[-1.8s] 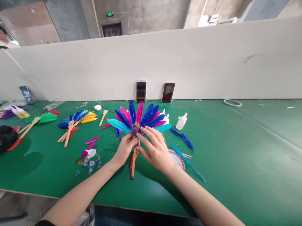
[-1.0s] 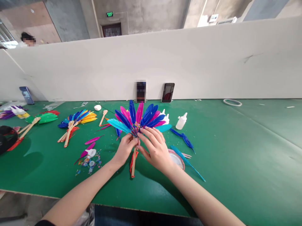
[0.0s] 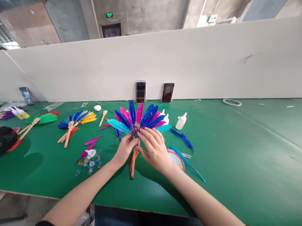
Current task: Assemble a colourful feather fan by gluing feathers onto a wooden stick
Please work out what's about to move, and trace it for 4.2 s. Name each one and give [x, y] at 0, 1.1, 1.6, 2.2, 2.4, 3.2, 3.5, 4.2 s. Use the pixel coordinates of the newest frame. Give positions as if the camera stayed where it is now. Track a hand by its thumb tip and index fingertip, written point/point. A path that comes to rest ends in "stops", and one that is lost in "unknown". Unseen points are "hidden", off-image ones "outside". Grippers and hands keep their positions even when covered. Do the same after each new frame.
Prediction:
right hand: [138, 145]/[136, 134] [138, 145]/[138, 131] [168, 123]/[170, 116] [163, 124]/[163, 129] [163, 124]/[163, 129] [141, 142]/[139, 135] [138, 145]/[135, 136] [138, 144]/[136, 132]

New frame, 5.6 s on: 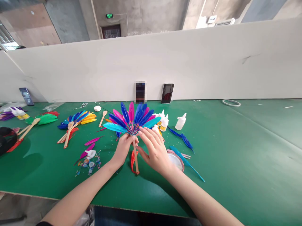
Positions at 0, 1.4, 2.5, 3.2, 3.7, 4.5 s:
colourful feather fan with wooden handle: [133, 128] [132, 125] [137, 129] [140, 133] [141, 133] [135, 129]
left hand: [135, 135]/[136, 141] [136, 133]/[134, 135] [138, 140]/[139, 140] [142, 144]/[142, 143] [142, 143]/[139, 146] [137, 141]/[136, 140]
right hand: [138, 145]/[136, 132] [132, 145]/[132, 148] [163, 121]/[167, 114] [164, 122]/[169, 128] [163, 122]/[167, 128] [137, 145]/[134, 135]

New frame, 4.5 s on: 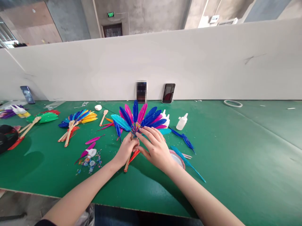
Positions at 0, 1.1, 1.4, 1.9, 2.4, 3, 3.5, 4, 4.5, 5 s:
colourful feather fan with wooden handle: [137, 128] [128, 126] [137, 123] [136, 124] [137, 122] [129, 122] [150, 106] [140, 114] [137, 120] [134, 133]
dark blue feather: [118, 130] [118, 130] [118, 130] [118, 130] [118, 130] [118, 130] [118, 130] [118, 127] [114, 119] [101, 116]
magenta feather: hidden hidden hidden hidden hidden hidden hidden hidden [120, 122] [101, 112]
left hand: [139, 140]/[137, 139] [135, 133]/[136, 134] [137, 132]/[138, 134] [138, 133]/[136, 134] [139, 135]/[137, 134] [136, 131]/[138, 132] [121, 123]/[122, 123] [121, 131]/[116, 134] [115, 123]/[113, 126] [105, 115]/[104, 121]
right hand: [138, 144]/[135, 134] [133, 152]/[134, 151] [134, 147]/[134, 148] [134, 148]/[134, 149] [134, 146]/[135, 148] [139, 142]/[141, 144] [156, 132]/[156, 134] [148, 137]/[148, 140] [145, 140]/[144, 141] [143, 149]/[143, 148]

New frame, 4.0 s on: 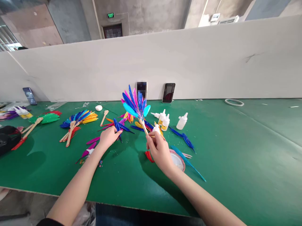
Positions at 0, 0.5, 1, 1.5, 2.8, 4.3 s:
colourful feather fan with wooden handle: [140, 114] [136, 120] [134, 133] [136, 133] stops
dark blue feather: [118, 127] [114, 119] [100, 116] [108, 118] [132, 129] [126, 135]
magenta feather: hidden [120, 122] [101, 112] [114, 133] stops
left hand: [121, 131]/[116, 134] [115, 123]/[113, 126] [105, 116]/[104, 121] [109, 121]/[108, 121] [139, 136]/[137, 137] [137, 132]/[131, 140]
right hand: [147, 137]/[147, 140] [144, 140]/[144, 141] [143, 149]/[143, 147] [145, 149]/[144, 147] [140, 148]/[140, 153] [144, 137]/[144, 141]

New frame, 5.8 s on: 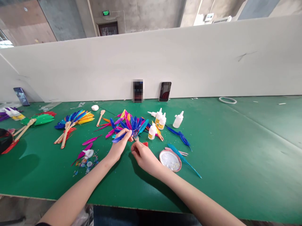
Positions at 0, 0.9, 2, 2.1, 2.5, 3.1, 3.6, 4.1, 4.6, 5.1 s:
white glue bottle with yellow label: [152, 131] [152, 132] [147, 133] [147, 133] [151, 128] [151, 128] [147, 133] [148, 132] [149, 131] [151, 130]
left hand: [131, 131]/[130, 138] [131, 129]/[132, 135] [131, 129]/[130, 137] [130, 129]/[130, 138] [132, 130]/[133, 134] [136, 133]/[134, 134] [128, 130]/[129, 130] stops
right hand: [134, 152]/[133, 153] [151, 138]/[151, 132] [143, 134]/[144, 132] [144, 134]/[144, 132] [148, 129]/[147, 127] [149, 128]/[148, 128] [143, 135]/[143, 132] [144, 135]/[145, 131] [146, 134]/[146, 129] [147, 132]/[148, 128]

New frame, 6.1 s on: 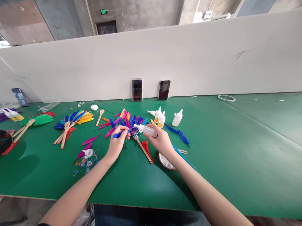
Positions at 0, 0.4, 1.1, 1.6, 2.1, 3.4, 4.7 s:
dark blue feather: [118, 134] [117, 134] [116, 135] [116, 134] [119, 135] [123, 137] [128, 140]
white glue bottle with yellow label: [147, 130] [148, 129] [148, 129] [152, 127] [145, 130] [166, 121] [158, 126]
left hand: [128, 130]/[128, 131] [126, 129]/[128, 130] [126, 129]/[126, 129] [126, 129]/[127, 129] [128, 130]/[129, 130] [133, 133]/[134, 134] [139, 139]/[140, 140]
right hand: [144, 133]/[144, 127] [145, 133]/[146, 126] [147, 133]/[147, 126] [149, 130]/[151, 124] [146, 134]/[144, 127] [165, 118]/[163, 117] [155, 122]/[153, 124]

